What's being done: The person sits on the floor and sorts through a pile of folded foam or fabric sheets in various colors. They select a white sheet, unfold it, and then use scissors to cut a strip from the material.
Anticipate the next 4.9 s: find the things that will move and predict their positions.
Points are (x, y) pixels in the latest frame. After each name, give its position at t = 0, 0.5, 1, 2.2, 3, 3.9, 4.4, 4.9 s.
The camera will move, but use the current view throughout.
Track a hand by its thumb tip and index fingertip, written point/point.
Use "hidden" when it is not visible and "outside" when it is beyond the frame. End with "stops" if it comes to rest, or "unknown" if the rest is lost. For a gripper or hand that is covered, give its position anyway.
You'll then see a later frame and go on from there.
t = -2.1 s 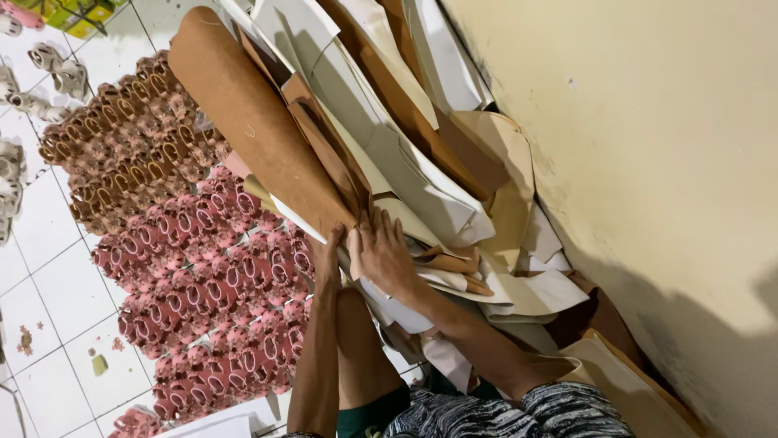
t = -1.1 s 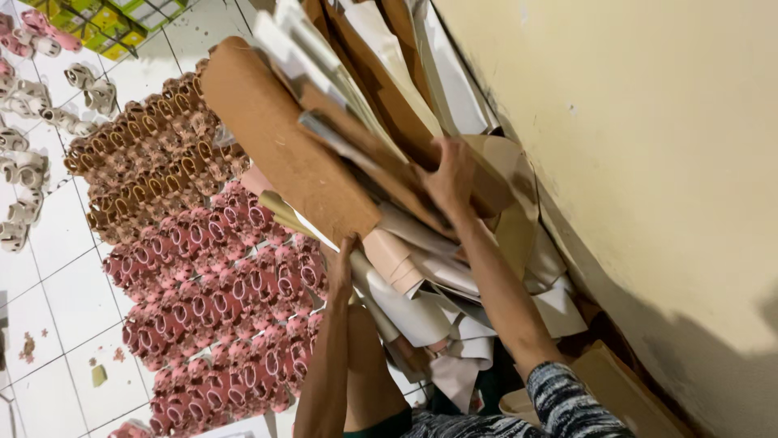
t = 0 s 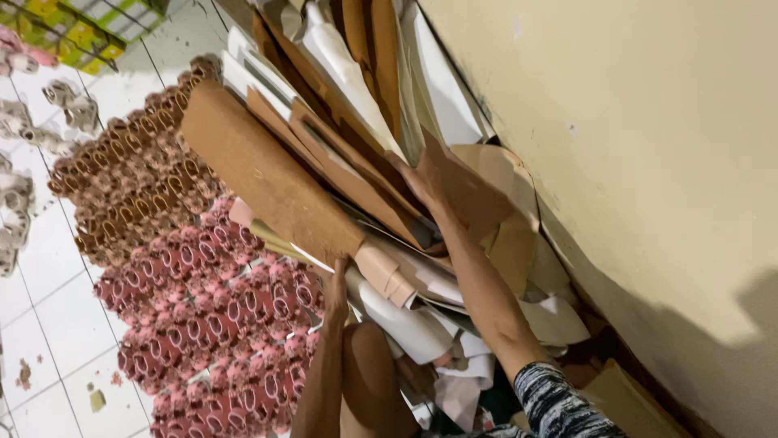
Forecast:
large curved tan sheet: (267, 174) (290, 156) (278, 159) (272, 173) (270, 185) (264, 188) (262, 189) (268, 185)
stack of folded brown and white sheets: (359, 152) (358, 123) (335, 113) (373, 139) (383, 158) (383, 153) (383, 157) (358, 167)
folded cream sheet: (504, 195) (504, 195) (504, 195) hidden (518, 253) (520, 244) (517, 246) (517, 218)
left hand: (342, 254)/(333, 242) (364, 249)/(327, 242) (379, 235)/(319, 237) (386, 253)/(326, 250) stops
right hand: (394, 154)/(419, 127) (388, 160)/(408, 146) (354, 239)/(367, 205) (438, 136)/(432, 123) (461, 230)/(463, 225) (451, 200)/(461, 193) (446, 206)/(453, 199) (421, 248)/(447, 212)

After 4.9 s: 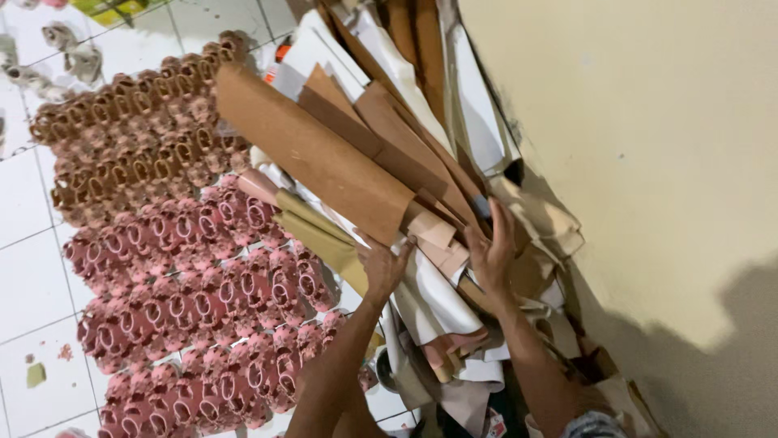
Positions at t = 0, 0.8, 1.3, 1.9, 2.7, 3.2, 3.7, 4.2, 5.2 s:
large curved tan sheet: (314, 152) (310, 173) (314, 166) (314, 174) (293, 207) (301, 214) (286, 243) stops
stack of folded brown and white sheets: (413, 146) (415, 137) (417, 141) (417, 141) (417, 141) (416, 154) (402, 162) (386, 181) (400, 183)
left hand: (416, 239)/(353, 229) (421, 254)/(352, 234) (422, 250)/(357, 232) (421, 254)/(359, 236) (363, 283)/(334, 268) (337, 259)/(323, 247) (442, 178)/(434, 166) (422, 177)/(418, 164) (431, 180)/(457, 157)
right hand: (466, 228)/(491, 200) (430, 270)/(474, 219) (434, 269)/(474, 221) (449, 272)/(488, 255) (475, 256)/(482, 236) (442, 163)/(456, 152) (463, 192)/(475, 178) (463, 242)/(464, 238) (446, 193)/(446, 185)

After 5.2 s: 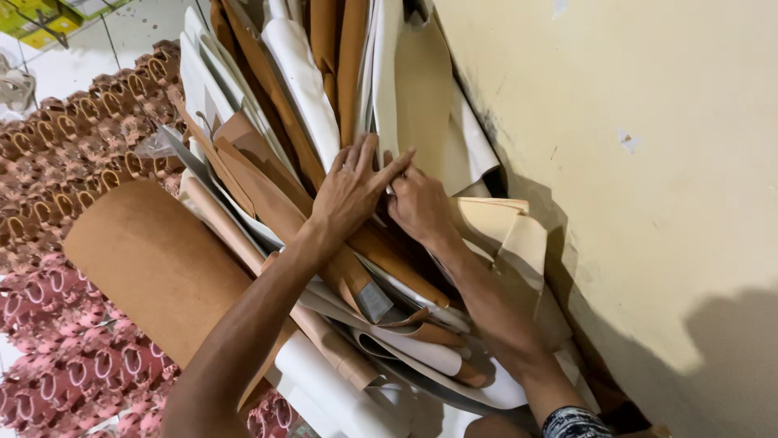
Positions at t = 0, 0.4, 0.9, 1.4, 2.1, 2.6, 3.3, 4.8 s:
stack of folded brown and white sheets: (322, 183) (311, 196) (298, 200) (290, 196) (312, 187) (313, 192) (309, 191) (338, 192)
folded white sheet: (468, 140) (445, 100) (438, 103) (437, 96) (437, 96) (473, 129) (401, 101) (408, 96)
left hand: (372, 178)/(402, 145) (349, 181)/(353, 129) (333, 190)/(331, 145) (334, 190)/(344, 187) (377, 187)/(387, 173) (374, 193)/(381, 182) (363, 189)/(380, 167) (432, 177)/(447, 148)
right hand: (395, 193)/(394, 182) (447, 167)/(462, 146) (420, 168)/(450, 144) (371, 209)/(359, 194) (427, 211)/(430, 206) (469, 159)/(491, 154) (454, 166)/(474, 145) (420, 224)/(406, 208)

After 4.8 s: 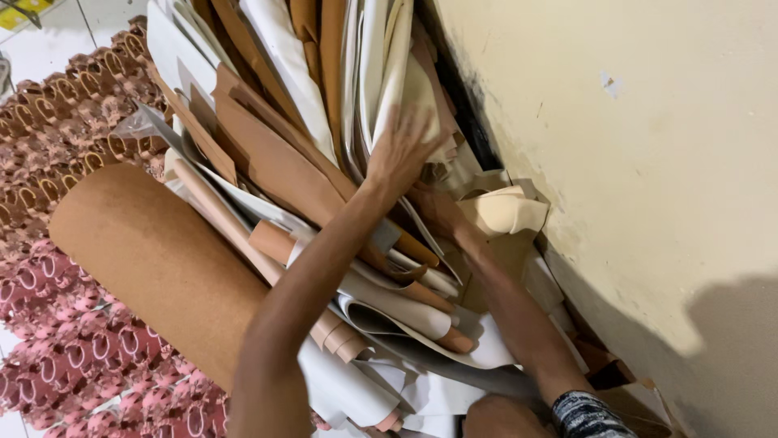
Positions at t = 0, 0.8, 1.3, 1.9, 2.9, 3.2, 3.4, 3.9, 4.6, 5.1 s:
stack of folded brown and white sheets: (322, 164) (294, 170) (314, 161) (290, 169) (307, 168) (307, 169) (308, 169) (325, 164) (329, 174) (318, 178)
folded white sheet: (389, 67) (364, 76) (375, 66) (340, 76) (370, 81) (369, 85) (370, 83) (385, 92) (380, 108) (373, 105)
folded cream sheet: (504, 213) (504, 213) (504, 213) (504, 213) (563, 270) (527, 299) (517, 290) (549, 374) stops
left hand: (415, 148)/(430, 120) (355, 165)/(362, 160) (395, 149)/(410, 123) (355, 168)/(348, 164) (405, 173)/(373, 172) (407, 175)/(383, 164) (410, 174)/(386, 164) (467, 198)/(495, 181) (453, 222)/(453, 205) (414, 227)/(405, 226)
right hand: (405, 196)/(392, 181) (438, 164)/(452, 126) (380, 189)/(377, 152) (450, 167)/(467, 146) (465, 257)/(487, 264) (477, 232)/(501, 196) (475, 226)/(495, 197) (431, 278)/(425, 251) (420, 262)/(416, 239) (461, 222)/(487, 207)

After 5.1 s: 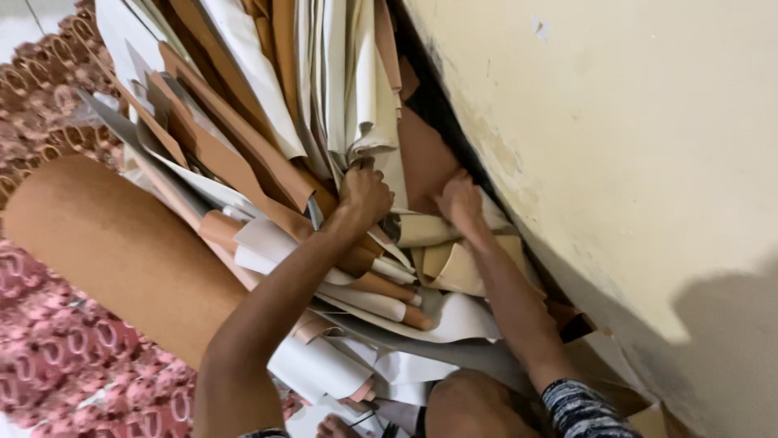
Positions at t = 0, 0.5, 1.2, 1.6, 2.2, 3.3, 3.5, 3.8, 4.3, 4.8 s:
reddish-brown sheet: (425, 158) (413, 164) (427, 162) (424, 180) (420, 203) (420, 203) (420, 203) (420, 203) (422, 162) (432, 120)
small white scrap: hidden hidden hidden (423, 151) (423, 151) (436, 162) (441, 141) (443, 145) hidden hidden
left hand: (386, 196)/(377, 196) (399, 211)/(389, 165) (400, 207)/(391, 188) (407, 177)/(406, 166) (390, 180)/(393, 175) (395, 174)/(400, 169) (396, 174)/(400, 166) (395, 175)/(402, 170) (386, 161)/(388, 141) (388, 168)/(386, 163)
right hand: (432, 190)/(456, 173) (401, 210)/(404, 199) (429, 165)/(430, 162) (411, 179)/(408, 166) (421, 187)/(421, 161) (434, 127)/(435, 138) (442, 119)/(441, 131) (444, 124)/(435, 140) (433, 174)/(444, 151) (423, 185)/(422, 168)

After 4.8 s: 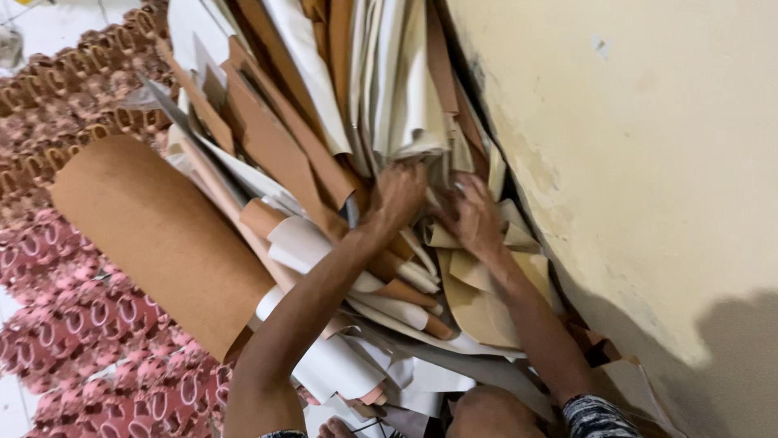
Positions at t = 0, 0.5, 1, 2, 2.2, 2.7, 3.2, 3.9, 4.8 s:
large curved tan sheet: (162, 241) (144, 245) (176, 233) (154, 234) stops
stack of folded brown and white sheets: (334, 146) (327, 132) (355, 117) (396, 98) (390, 98) (374, 99) (379, 109) (416, 119) (427, 24)
rolled peach sheet: (249, 231) (249, 231) (306, 227) (324, 218) (317, 217) (320, 226) (315, 235) (323, 239) (405, 171)
folded white sheet: (387, 73) (407, 19) (407, 19) (407, 19) (407, 19) (407, 19) (407, 19) (407, 19) hidden
left hand: (420, 176)/(418, 172) (185, 227)/(173, 222) (251, 174)/(254, 168) (263, 178)/(247, 181) (260, 173)/(229, 181) (275, 191)/(262, 182) (245, 152)/(252, 148) (264, 175)/(280, 184) (328, 72)/(319, 105)
right hand: (453, 197)/(454, 180) (421, 142)/(438, 110) (328, 93)/(380, 63) (449, 106)/(453, 93) (461, 106)/(468, 104) (411, 150)/(441, 110) (468, 157)/(469, 162) (539, 184)/(543, 182) (449, 143)/(485, 96)

